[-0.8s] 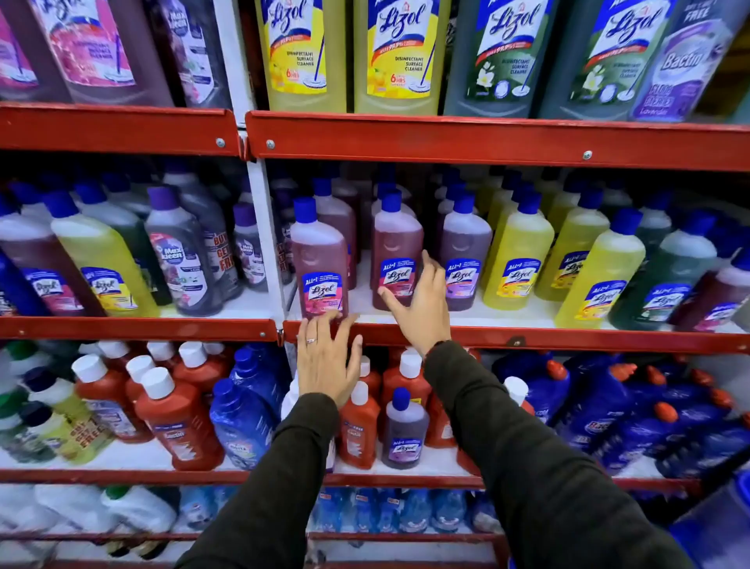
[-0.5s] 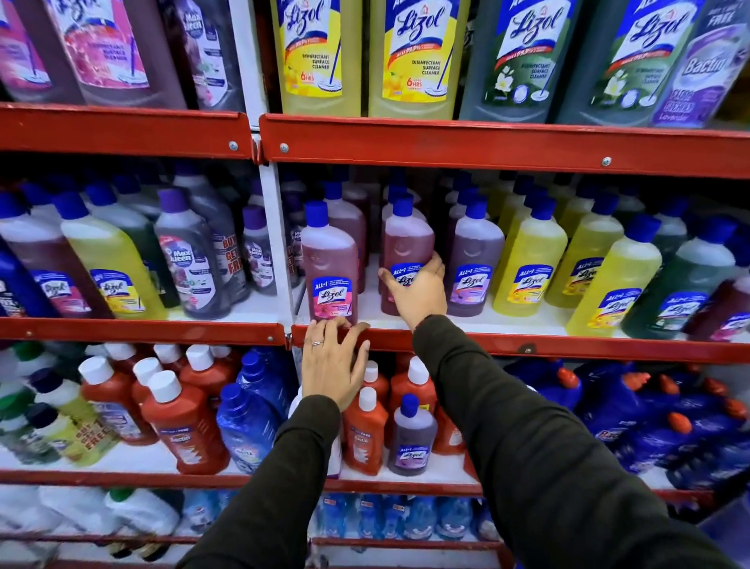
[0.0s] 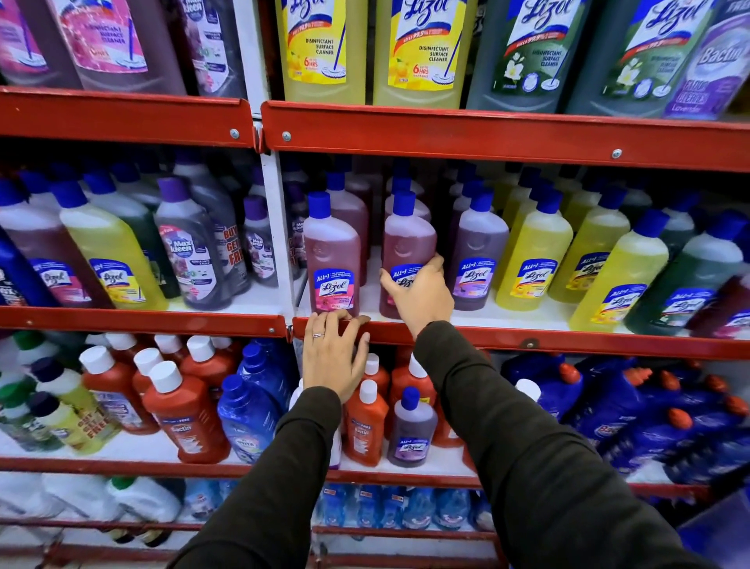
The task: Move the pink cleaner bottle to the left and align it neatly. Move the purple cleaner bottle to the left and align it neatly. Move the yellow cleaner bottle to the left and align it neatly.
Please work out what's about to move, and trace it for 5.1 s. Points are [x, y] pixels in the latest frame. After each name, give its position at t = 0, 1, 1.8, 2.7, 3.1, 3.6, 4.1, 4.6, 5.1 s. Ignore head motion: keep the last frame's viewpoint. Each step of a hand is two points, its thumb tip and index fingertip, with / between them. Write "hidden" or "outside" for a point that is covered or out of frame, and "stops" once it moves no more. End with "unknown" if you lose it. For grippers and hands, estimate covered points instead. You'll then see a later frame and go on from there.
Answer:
yellow Lizol cleaner bottle: [536, 255] [536, 255] [536, 255] [535, 248] [539, 260] [546, 267] stops
left hand: [360, 336]/[355, 323] [360, 331]/[353, 325] [362, 332]/[351, 326] [361, 331]/[350, 326] [361, 330]/[350, 327] [372, 330]/[358, 322] [562, 318]/[537, 279] [547, 283]/[524, 268] [555, 293]/[530, 267]
right hand: [381, 271]/[426, 262] [450, 271]/[504, 262] [447, 284]/[499, 272] [503, 270]/[561, 264] [507, 282]/[561, 271] [513, 292]/[564, 281] [582, 279]/[565, 274] [581, 286]/[559, 281] [595, 295]/[578, 285]

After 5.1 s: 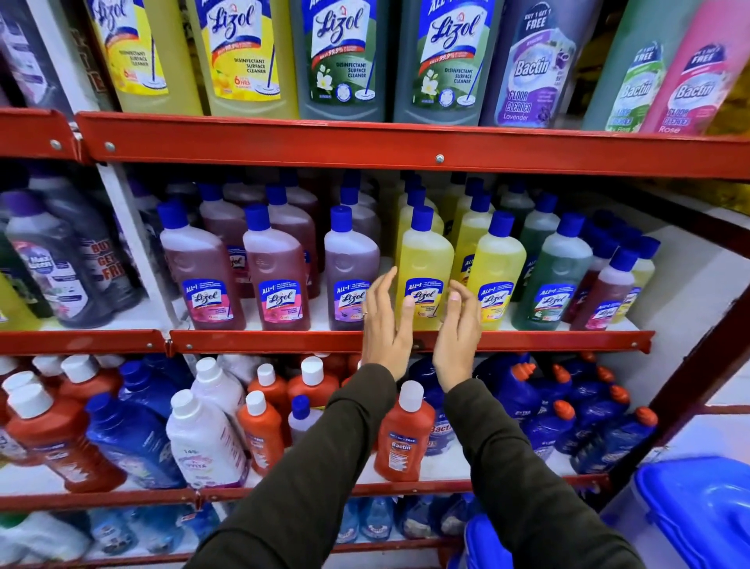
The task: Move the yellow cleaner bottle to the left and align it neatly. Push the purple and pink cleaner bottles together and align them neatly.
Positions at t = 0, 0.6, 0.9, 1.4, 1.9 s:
left hand: [409, 294]/[395, 270] [343, 283]/[331, 265] [343, 284]/[332, 264] [305, 302]/[306, 284] [263, 285]/[253, 267]
right hand: [455, 294]/[446, 286] [377, 286]/[381, 274] [377, 290]/[385, 276] [364, 299]/[356, 291] [302, 294]/[309, 280]

